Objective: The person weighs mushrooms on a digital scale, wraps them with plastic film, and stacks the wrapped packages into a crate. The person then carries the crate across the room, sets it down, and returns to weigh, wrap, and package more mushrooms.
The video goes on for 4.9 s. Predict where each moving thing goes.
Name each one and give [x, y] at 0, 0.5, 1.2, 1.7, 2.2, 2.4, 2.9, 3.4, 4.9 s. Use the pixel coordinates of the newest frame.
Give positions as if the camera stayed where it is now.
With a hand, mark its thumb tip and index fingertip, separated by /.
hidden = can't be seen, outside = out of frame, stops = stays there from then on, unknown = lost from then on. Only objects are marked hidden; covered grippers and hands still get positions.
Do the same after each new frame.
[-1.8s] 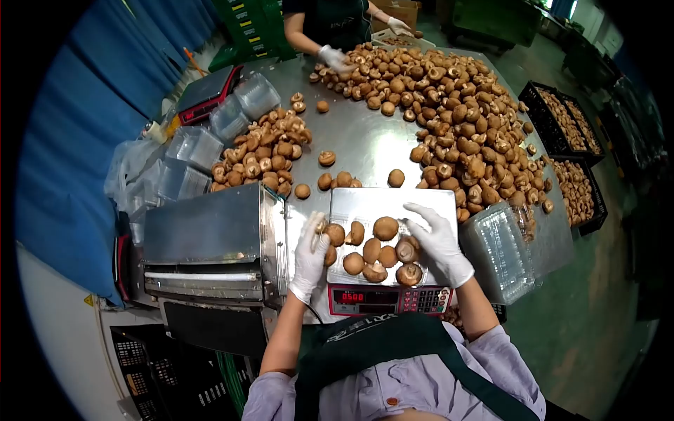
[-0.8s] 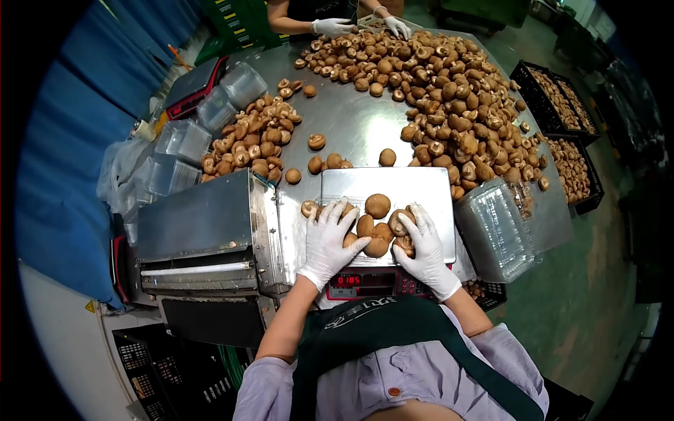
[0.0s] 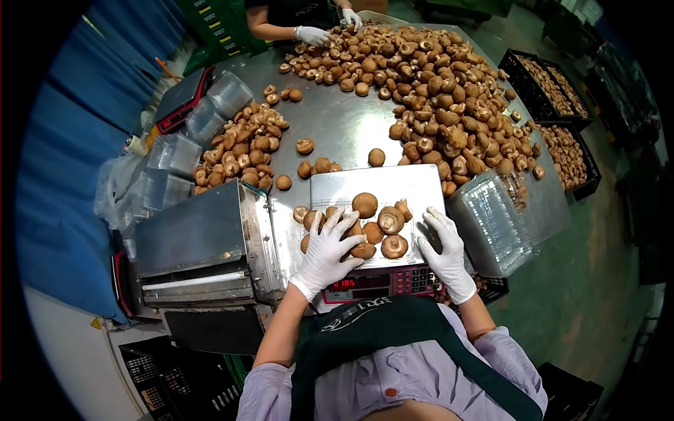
brown mushroom with pale edge: [362, 250] [310, 220] [292, 235] stops
round brown mushroom: hidden hidden hidden hidden hidden hidden [490, 150] [379, 196] [368, 255]
left hand: [358, 264]/[362, 235] [305, 231]/[296, 209] [288, 231]/[277, 220] [348, 245]/[331, 212] [339, 241]/[325, 214] [311, 233]/[306, 213] [297, 228]/[296, 216] [300, 227]/[298, 216] [344, 246]/[342, 222]
right hand: [419, 241]/[426, 217] [426, 236]/[429, 215] [428, 228]/[428, 210] [371, 232]/[370, 202] [387, 222]/[382, 200] [440, 170]/[443, 152] [482, 145]/[482, 136] [385, 210]/[377, 185] [378, 267]/[369, 249]

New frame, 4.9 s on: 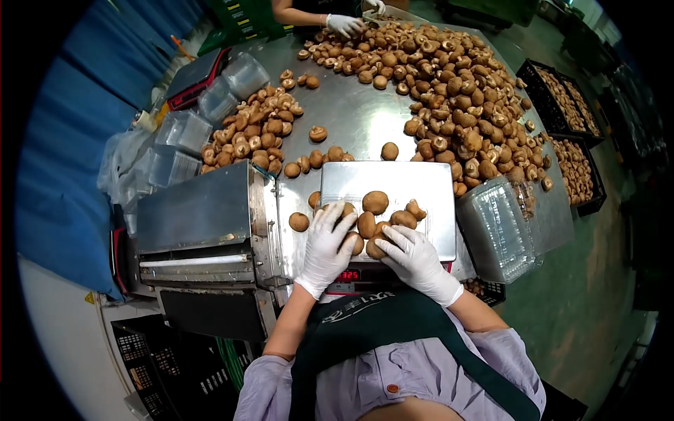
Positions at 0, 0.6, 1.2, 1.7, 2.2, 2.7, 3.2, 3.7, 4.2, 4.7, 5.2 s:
clear plastic tray of mushrooms: [369, 225] [369, 225] [369, 225] [369, 225] [369, 225] [354, 223] [228, 210] [184, 222] stops
round brown mushroom: [376, 248] [378, 249] [378, 249] [378, 249] [378, 249] [361, 243] [224, 231] [185, 234] stops
sheet of clear plastic film: hidden hidden hidden hidden hidden hidden hidden hidden [178, 270] [115, 303] [185, 217]
left hand: [352, 237]/[353, 213] [318, 223]/[311, 202] [369, 211]/[371, 190] [375, 204]/[375, 195] [318, 192]/[317, 180] [294, 215]/[295, 212] [186, 208]/[193, 206] [153, 226]/[160, 224] [152, 274]/[156, 271] [92, 296]/[94, 297] [157, 204]/[159, 191]
right hand: [384, 261]/[377, 242] [439, 222]/[444, 205] [420, 216]/[422, 198] [427, 211]/[425, 204] [446, 218]/[445, 211] [417, 222]/[421, 224] [276, 201]/[286, 205] [211, 217]/[223, 217] [223, 274]/[214, 261] [163, 329]/[170, 335] [209, 188]/[209, 176]

